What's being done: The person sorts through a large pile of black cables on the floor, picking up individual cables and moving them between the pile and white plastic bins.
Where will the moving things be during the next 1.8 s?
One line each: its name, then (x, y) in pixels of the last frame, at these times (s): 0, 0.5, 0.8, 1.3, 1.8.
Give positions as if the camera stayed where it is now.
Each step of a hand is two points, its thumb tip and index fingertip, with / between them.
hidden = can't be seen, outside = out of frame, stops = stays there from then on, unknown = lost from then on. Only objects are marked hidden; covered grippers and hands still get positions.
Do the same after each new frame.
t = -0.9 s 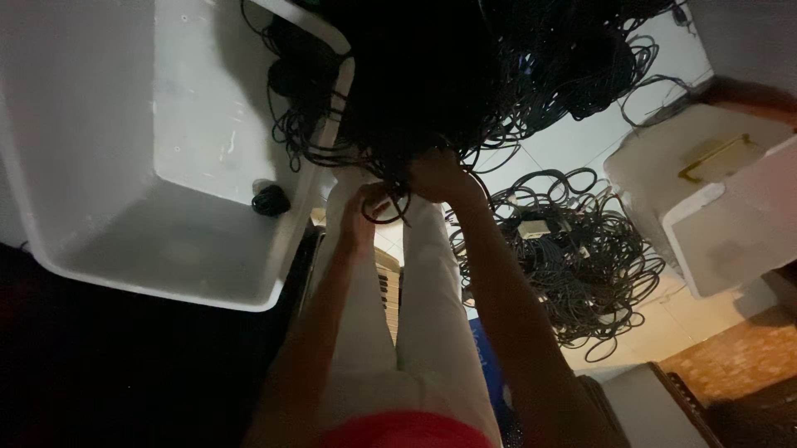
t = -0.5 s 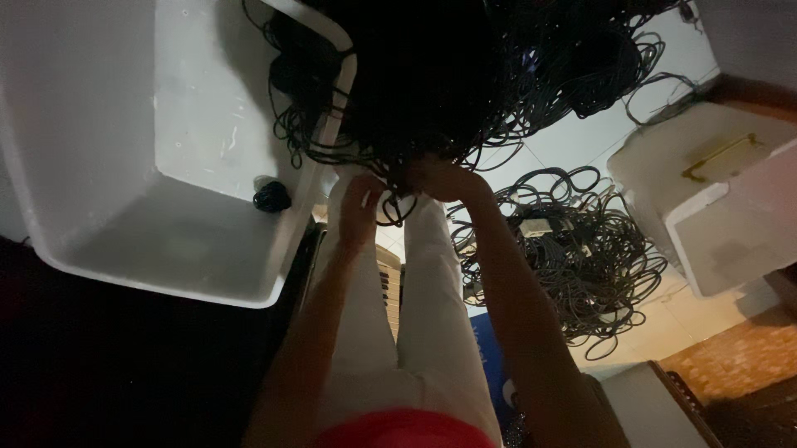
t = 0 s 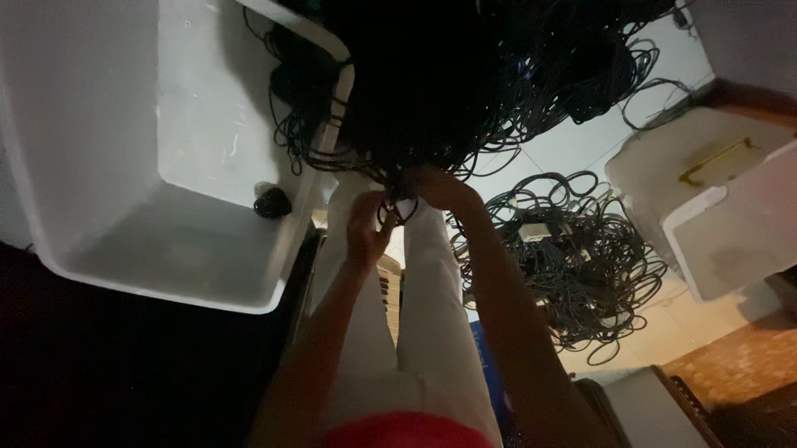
tangled bunch of black cables: (396, 197) (399, 201) (405, 208) (452, 222) (493, 253)
left hand: (392, 210)/(386, 198) (385, 218)/(382, 215) (392, 239)/(393, 221) (448, 252)/(454, 244) (509, 323)/(486, 305)
right hand: (413, 186)/(409, 184) (410, 164)/(415, 163) (407, 232)/(397, 205) (480, 250)/(481, 236) (542, 268)/(562, 199)

